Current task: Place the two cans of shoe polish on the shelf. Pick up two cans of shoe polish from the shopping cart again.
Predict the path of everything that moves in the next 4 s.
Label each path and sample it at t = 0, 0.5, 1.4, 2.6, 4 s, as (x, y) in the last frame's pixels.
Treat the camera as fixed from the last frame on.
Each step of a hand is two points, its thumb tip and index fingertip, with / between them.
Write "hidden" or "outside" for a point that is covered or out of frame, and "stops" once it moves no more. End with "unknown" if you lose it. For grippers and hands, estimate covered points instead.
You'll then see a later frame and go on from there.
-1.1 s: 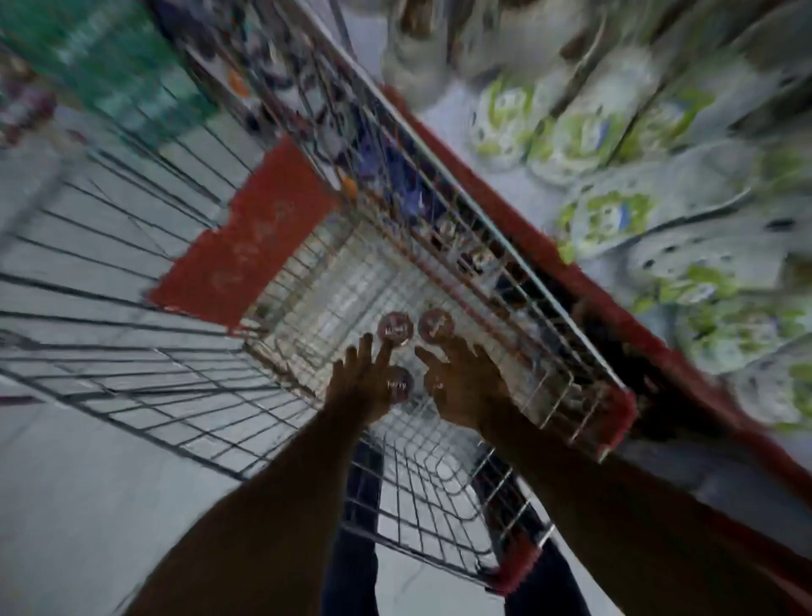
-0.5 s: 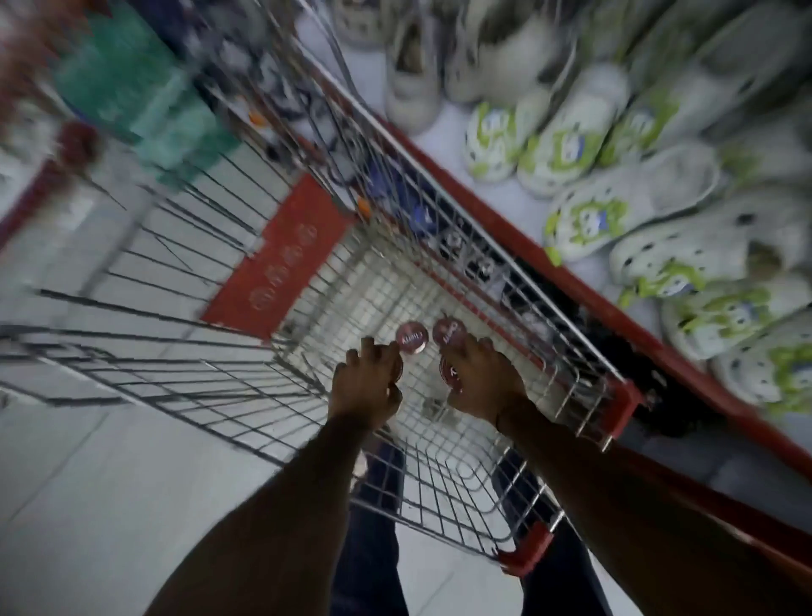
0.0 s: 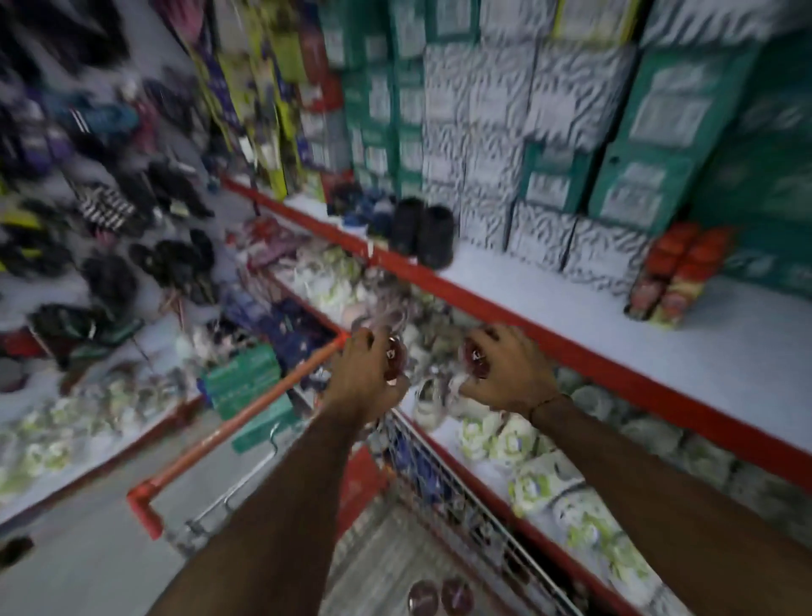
round dark red shoe polish tin: (393, 357) (715, 339) (764, 308) hidden (753, 304)
round dark red shoe polish tin: (476, 357) (794, 361) (808, 319) hidden outside
round dark red shoe polish tin: (422, 597) hidden hidden (425, 595) (463, 305)
round dark red shoe polish tin: (457, 594) hidden hidden (455, 592) (520, 315)
left hand: (410, 376)/(395, 335) (717, 367)/(701, 315) (760, 312)/(767, 305) (422, 545)/(419, 532) (487, 329)/(474, 297)
right hand: (473, 378)/(480, 335) (750, 385)/(808, 359) (806, 326)/(803, 321) (461, 555)/(459, 555) (525, 343)/(544, 301)

